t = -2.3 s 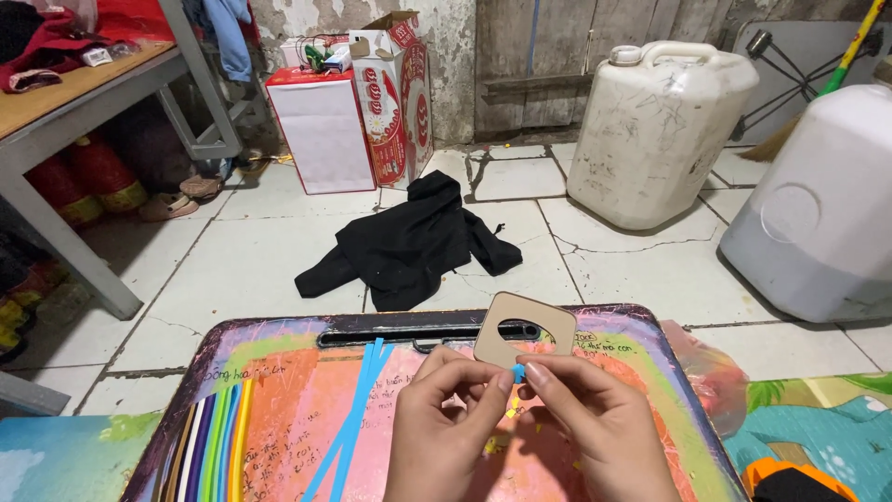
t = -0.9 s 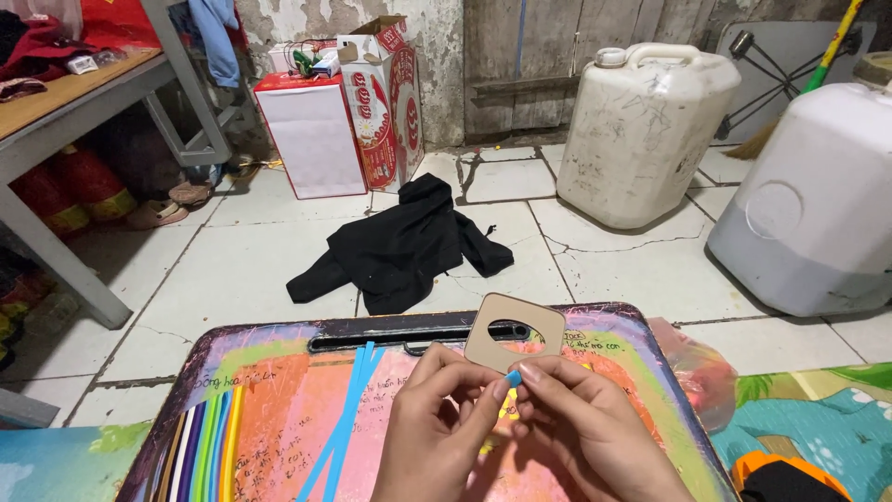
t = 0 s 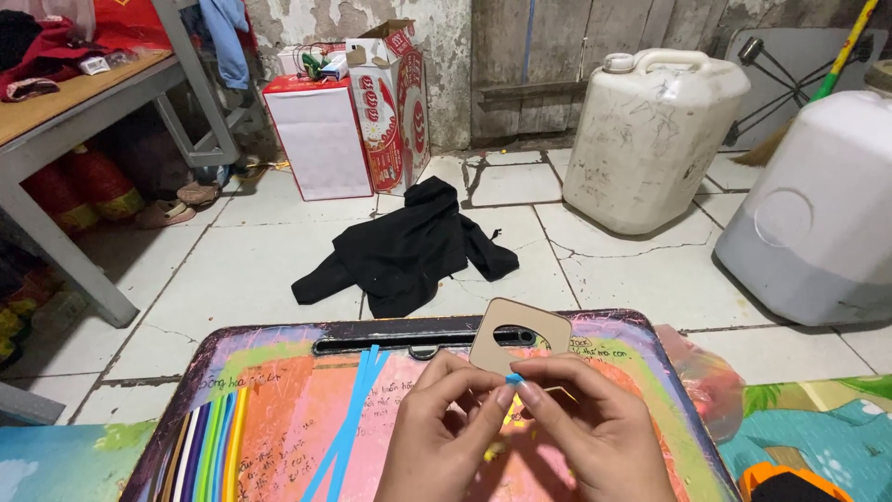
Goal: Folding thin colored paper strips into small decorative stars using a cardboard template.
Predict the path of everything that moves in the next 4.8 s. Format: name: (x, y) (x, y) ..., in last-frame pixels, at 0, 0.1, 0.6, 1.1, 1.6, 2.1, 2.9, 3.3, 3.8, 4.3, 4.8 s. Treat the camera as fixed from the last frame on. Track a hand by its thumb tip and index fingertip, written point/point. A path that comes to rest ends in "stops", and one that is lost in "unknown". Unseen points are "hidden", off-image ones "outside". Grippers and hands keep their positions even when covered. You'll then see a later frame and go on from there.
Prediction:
small blue paper star: (513, 378) (514, 378) (513, 382) (512, 397) (508, 405) (513, 403) (522, 389) (524, 401) (529, 414) (520, 418) (518, 415)
left hand: (509, 400)/(511, 404) (508, 398)/(514, 388) (504, 396)/(508, 404) (499, 386)/(499, 405) (495, 394)/(502, 407) (505, 396)/(503, 412) (512, 398)/(513, 404) (517, 416)/(515, 420) (522, 426)/(514, 432) (497, 387)/(512, 415) (502, 406)/(500, 435)
right hand: (524, 399)/(515, 380) (528, 400)/(517, 370) (528, 399)/(520, 391) (531, 403)/(515, 399) (528, 408)/(514, 405) (531, 407)/(517, 398) (541, 404)/(535, 382) (539, 427)/(539, 405) (549, 434)/(531, 410) (541, 433)/(532, 413) (534, 432)/(528, 407)

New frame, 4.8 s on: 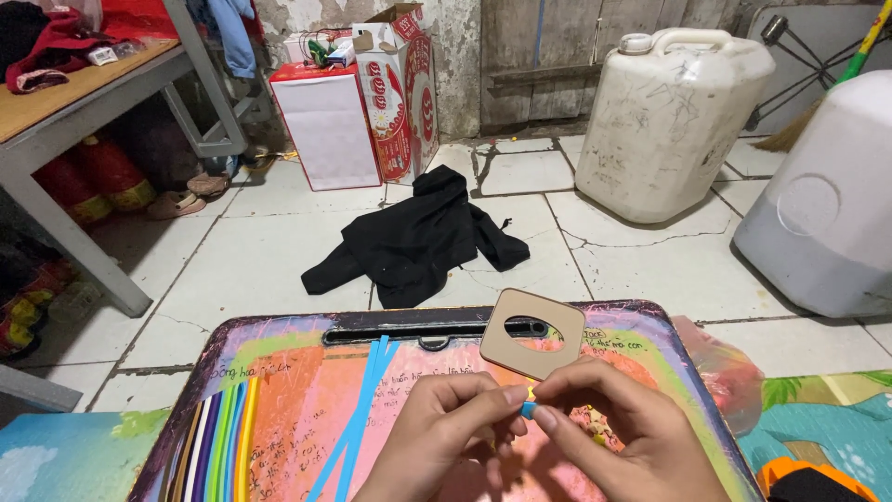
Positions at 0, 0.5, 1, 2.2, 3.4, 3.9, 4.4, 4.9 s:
small blue paper star: (528, 409) (531, 408) (532, 413) (541, 407) (539, 423) (538, 415) (537, 409) (536, 407)
left hand: (511, 398)/(509, 428) (514, 401)/(515, 426) (520, 404)/(514, 431) (530, 425)/(527, 425) (526, 407)/(519, 429) (532, 402)/(521, 424) (524, 398)/(518, 417) (532, 398)/(518, 416)
right hand: (544, 426)/(538, 400) (546, 426)/(539, 404) (548, 432)/(536, 414) (559, 417)/(547, 407) (555, 424)/(541, 417) (558, 414)/(542, 410) (559, 409)/(547, 413) (555, 402)/(542, 407)

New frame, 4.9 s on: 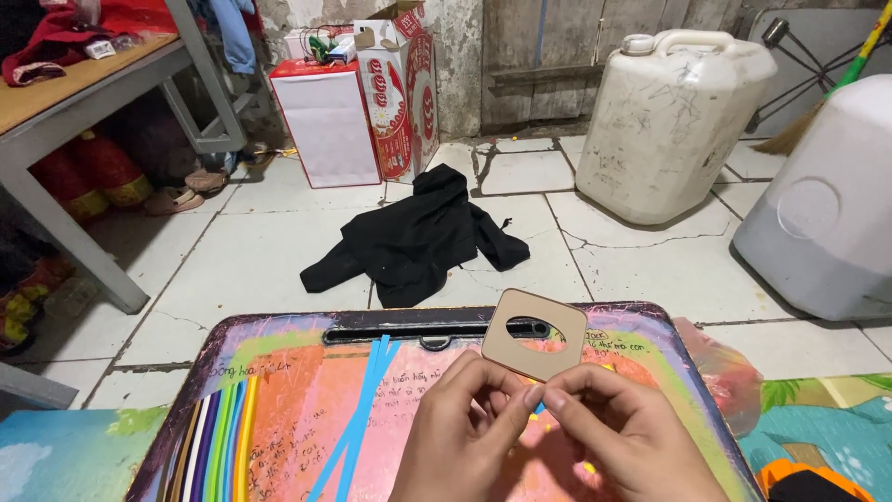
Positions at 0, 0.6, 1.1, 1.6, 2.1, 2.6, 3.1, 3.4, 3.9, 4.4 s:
small blue paper star: (538, 406) (532, 382) (529, 386) (515, 383) (508, 382) stops
left hand: (534, 397)/(520, 414) (521, 385)/(526, 396) (517, 391)/(523, 377) (503, 374)/(512, 378) (494, 367)/(506, 369) stops
right hand: (556, 401)/(543, 406) (554, 393)/(541, 390) (545, 392)/(531, 393) (528, 395)/(522, 385) (530, 406)/(520, 389) (526, 410)/(515, 385) (525, 411)/(515, 391) stops

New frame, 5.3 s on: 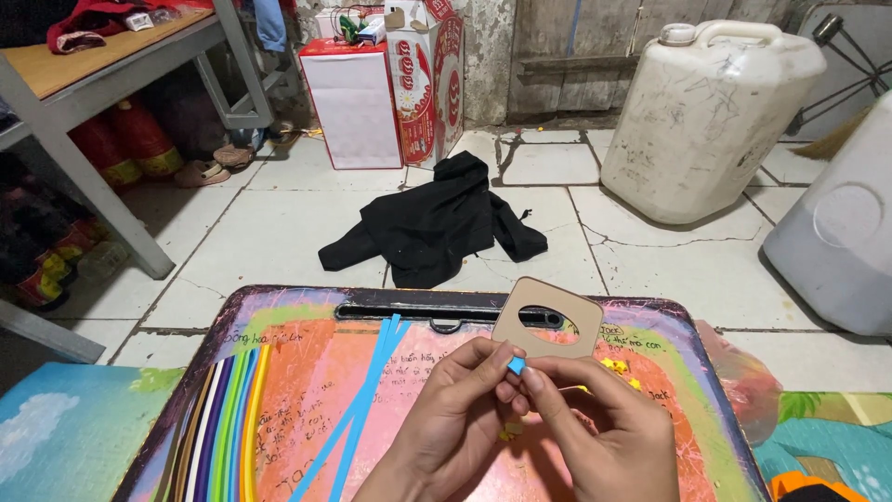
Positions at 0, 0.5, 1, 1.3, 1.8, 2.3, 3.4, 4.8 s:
small blue paper star: (517, 365) (522, 360) (516, 359) (516, 364) (518, 364) (518, 365) (515, 369) (541, 354)
left hand: (504, 352)/(515, 358) (506, 348)/(516, 349) (502, 350)/(515, 349) (504, 353)/(516, 351) (504, 351)/(517, 352) (504, 353)/(518, 354) (504, 358)/(512, 360) (533, 380)/(537, 368)
right hand: (530, 389)/(526, 375) (536, 379)/(520, 366) (524, 385)/(522, 370) (533, 386)/(524, 376) (534, 387)/(523, 376) (534, 389)/(523, 378) (529, 391)/(519, 383) (554, 364)/(536, 361)

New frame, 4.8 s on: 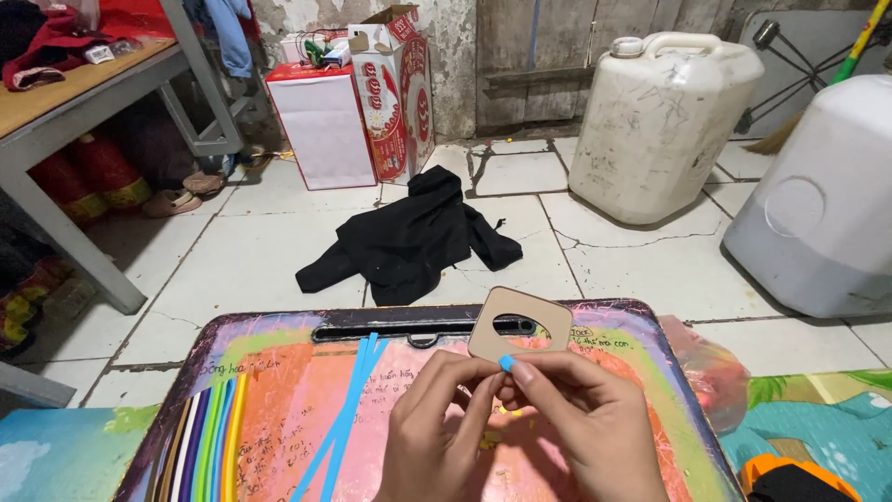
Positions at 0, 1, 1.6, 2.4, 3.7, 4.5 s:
small blue paper star: (506, 363) (507, 369) (515, 378) stops
right hand: (520, 371)/(505, 369) (529, 392)/(517, 376) (531, 397)/(523, 391) (531, 396)/(526, 389) (528, 398)/(521, 392) (525, 400)/(517, 390)

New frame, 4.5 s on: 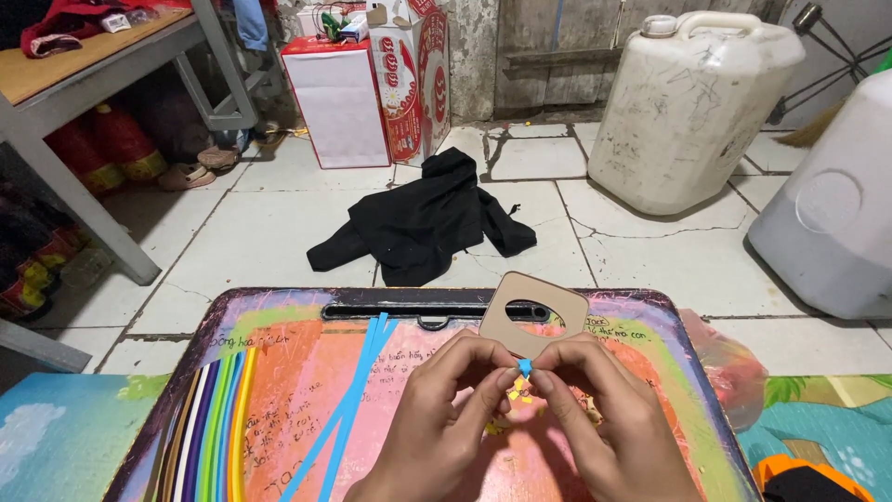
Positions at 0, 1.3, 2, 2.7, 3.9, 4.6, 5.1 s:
small blue paper star: (525, 367) (528, 358) (538, 365) (539, 372) (629, 430) stops
bunch of light blue paper strips: (353, 396) (353, 396) (353, 396) (353, 396) (353, 396) (355, 415) (353, 388)
left hand: (510, 382)/(515, 380) (508, 379)/(513, 370) (516, 384)/(522, 380) (516, 391)/(519, 390) (330, 369)/(324, 357) (371, 408)/(367, 425) (362, 365)/(358, 365)
right hand: (543, 388)/(535, 378) (544, 378)/(539, 364) (552, 386)/(549, 379) (550, 393)/(544, 381) (624, 361)/(617, 360) (449, 390)/(447, 394) (375, 412)/(381, 390)

